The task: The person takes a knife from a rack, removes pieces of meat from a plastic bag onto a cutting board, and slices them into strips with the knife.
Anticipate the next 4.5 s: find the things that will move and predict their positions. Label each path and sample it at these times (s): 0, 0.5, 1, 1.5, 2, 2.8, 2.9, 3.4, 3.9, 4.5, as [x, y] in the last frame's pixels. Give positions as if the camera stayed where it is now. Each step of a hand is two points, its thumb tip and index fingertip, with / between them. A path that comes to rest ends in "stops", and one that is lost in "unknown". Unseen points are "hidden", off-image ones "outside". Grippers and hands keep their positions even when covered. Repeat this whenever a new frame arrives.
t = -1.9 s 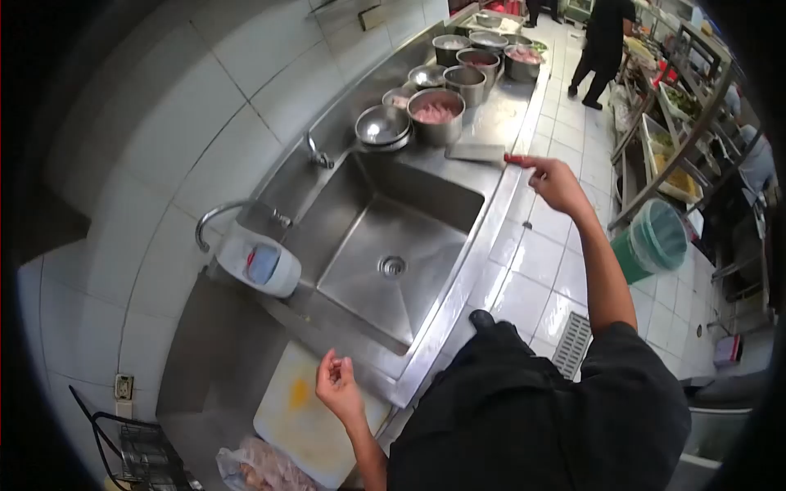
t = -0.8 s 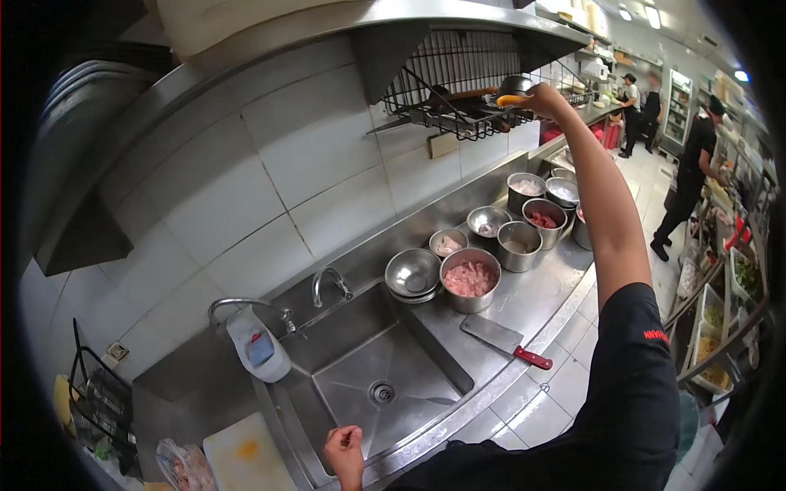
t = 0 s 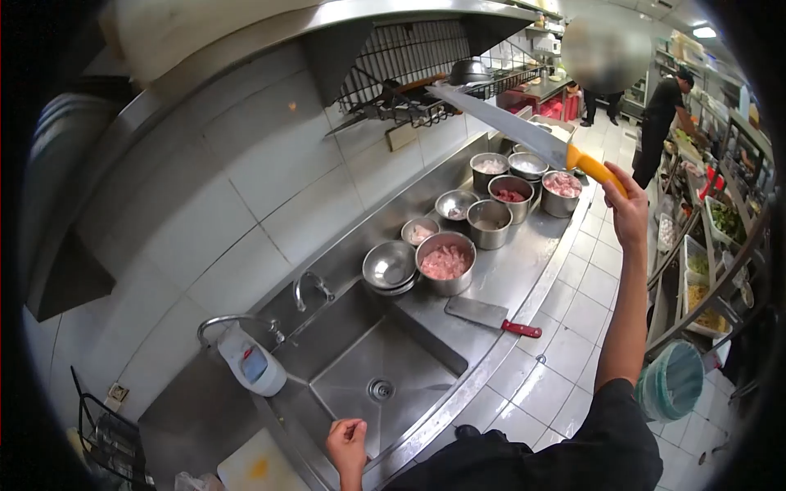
long yellow-handled knife: [536, 139] [368, 306] [255, 466] [256, 488] outside outside outside outside outside outside
left hand: [363, 426]/[360, 424] outside/[297, 490] outside outside outside outside outside outside/[252, 489] stops
right hand: [605, 182]/[604, 164] [460, 335]/[459, 304] [282, 467]/[284, 463] outside/[275, 484] outside outside outside outside outside outside

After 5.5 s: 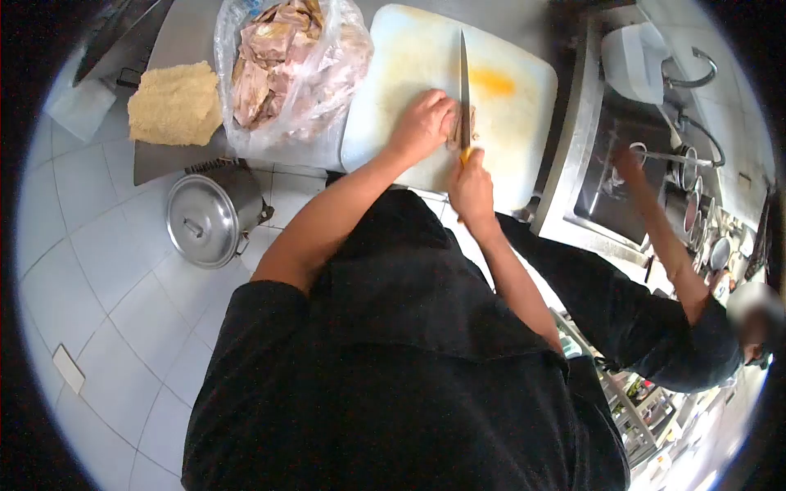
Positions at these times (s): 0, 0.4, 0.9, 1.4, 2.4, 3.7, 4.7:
long yellow-handled knife: [465, 124] [475, 125] [466, 95] [465, 140] [460, 119] [464, 93] [457, 107]
piece of browned cooked meat: [459, 126] [457, 125] [454, 126] [460, 123] [463, 118] [459, 117] [493, 116]
right hand: [456, 158]/[471, 155] [471, 158]/[485, 162] [460, 125]/[476, 125] [457, 175]/[472, 176] [451, 156]/[467, 156] [462, 121]/[478, 125] [454, 158]/[464, 157]

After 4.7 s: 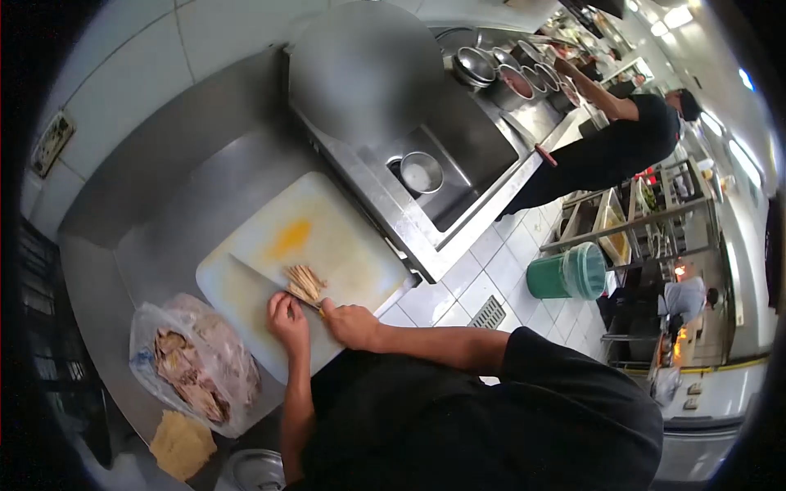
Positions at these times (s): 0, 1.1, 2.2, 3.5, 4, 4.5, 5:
long yellow-handled knife: [295, 292] [318, 287] [310, 280] [321, 302] [334, 313] [310, 288] [331, 314]
piece of pinkish cooked meat: hidden hidden [197, 363] [316, 320] stops
left hand: [290, 300]/[289, 297] [247, 388]/[239, 383] [208, 366]/[201, 367] [317, 329]/[302, 316] [308, 320]/[299, 312] stops
right hand: [328, 321]/[333, 311] [341, 309]/[344, 297] [330, 309]/[335, 296] [342, 321]/[343, 306] [353, 335]/[362, 325] [329, 311]/[336, 298] [351, 337]/[359, 327]

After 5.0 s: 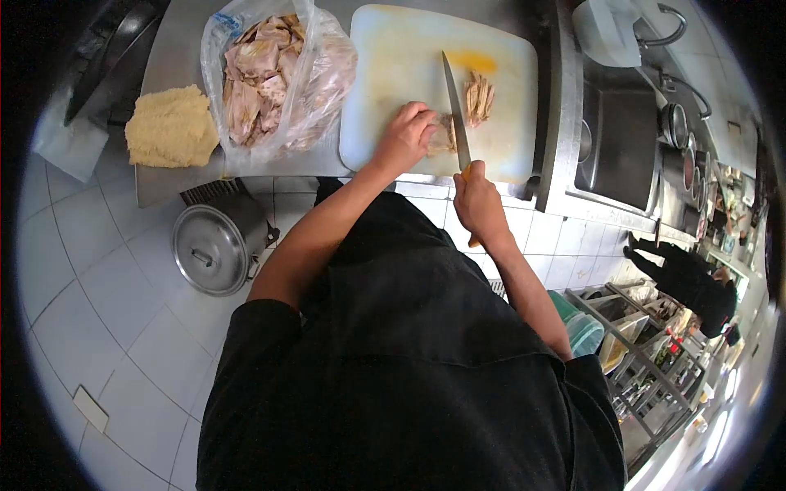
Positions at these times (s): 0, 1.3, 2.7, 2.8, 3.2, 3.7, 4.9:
long yellow-handled knife: [462, 142] [456, 137] [462, 143] [461, 154] [446, 105] [460, 151] [451, 152]
right hand: [458, 177]/[472, 177] [452, 174]/[467, 173] [460, 177]/[477, 175] [459, 191]/[475, 188] [444, 138]/[460, 132] [460, 188]/[477, 186] [452, 191]/[467, 189]

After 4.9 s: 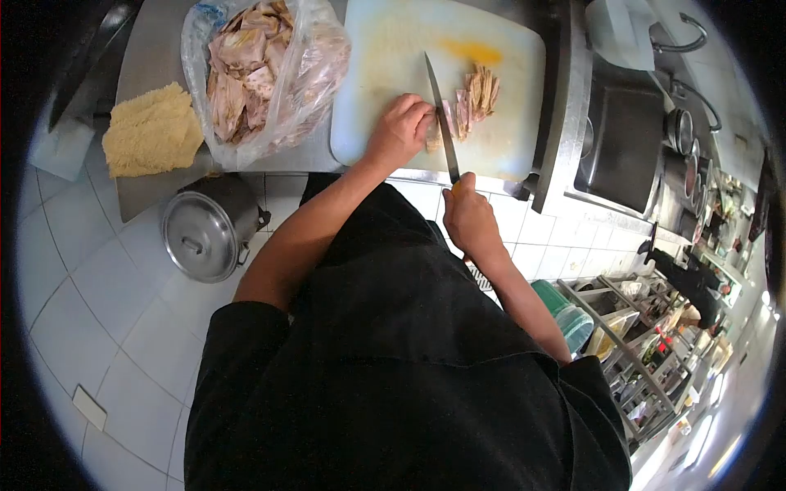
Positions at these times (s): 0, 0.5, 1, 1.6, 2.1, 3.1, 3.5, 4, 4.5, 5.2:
long yellow-handled knife: [448, 151] [446, 89] [447, 148] [442, 84] [475, 121] [461, 147] [458, 139] [447, 140] [440, 150] [415, 134]
piece of pinkish cooked meat: [437, 129] [435, 126] [438, 127] [433, 128] [429, 129] [424, 126] [439, 129] [430, 144] [427, 145] [374, 160]
left hand: [429, 117]/[428, 111] [429, 115]/[430, 107] [426, 114]/[425, 108] [425, 114]/[425, 108] [423, 122]/[426, 110] [425, 134]/[422, 110] [435, 135]/[442, 122] [431, 154]/[431, 142] [429, 145]/[427, 140] [374, 166]/[374, 146]
right hand: [447, 193]/[462, 191] [445, 119]/[463, 113] [448, 191]/[465, 188] [445, 117]/[461, 106] [471, 157]/[485, 151] [457, 181]/[470, 177] [454, 172]/[466, 167] [446, 172]/[459, 170] [433, 183]/[450, 181] [419, 176]/[434, 165]

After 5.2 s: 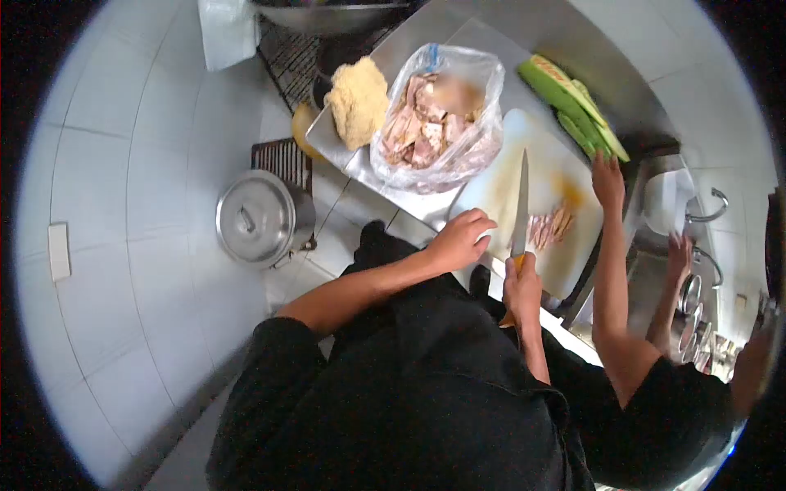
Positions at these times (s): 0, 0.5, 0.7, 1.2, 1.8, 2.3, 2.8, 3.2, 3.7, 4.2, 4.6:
long yellow-handled knife: [519, 232] [538, 256] [543, 276] [536, 266] [519, 244] [513, 243] [515, 241] [514, 239] [518, 233] [525, 228] [511, 241]
piece of pinkish cooked meat: [489, 236] [499, 242] [524, 240] [511, 238] [511, 234] stops
left hand: [488, 240]/[493, 227] [490, 256]/[502, 246] [510, 255]/[521, 250] [505, 249]/[513, 241] [513, 234]/[514, 229] stops
right hand: [511, 261]/[522, 259] [518, 281]/[524, 284] [517, 300]/[522, 301] [523, 290]/[530, 293] [506, 267]/[515, 271] [497, 266]/[506, 271] [498, 266]/[507, 272] [496, 264]/[505, 271] [499, 260]/[508, 266] [513, 249]/[523, 254] [493, 264]/[503, 270]

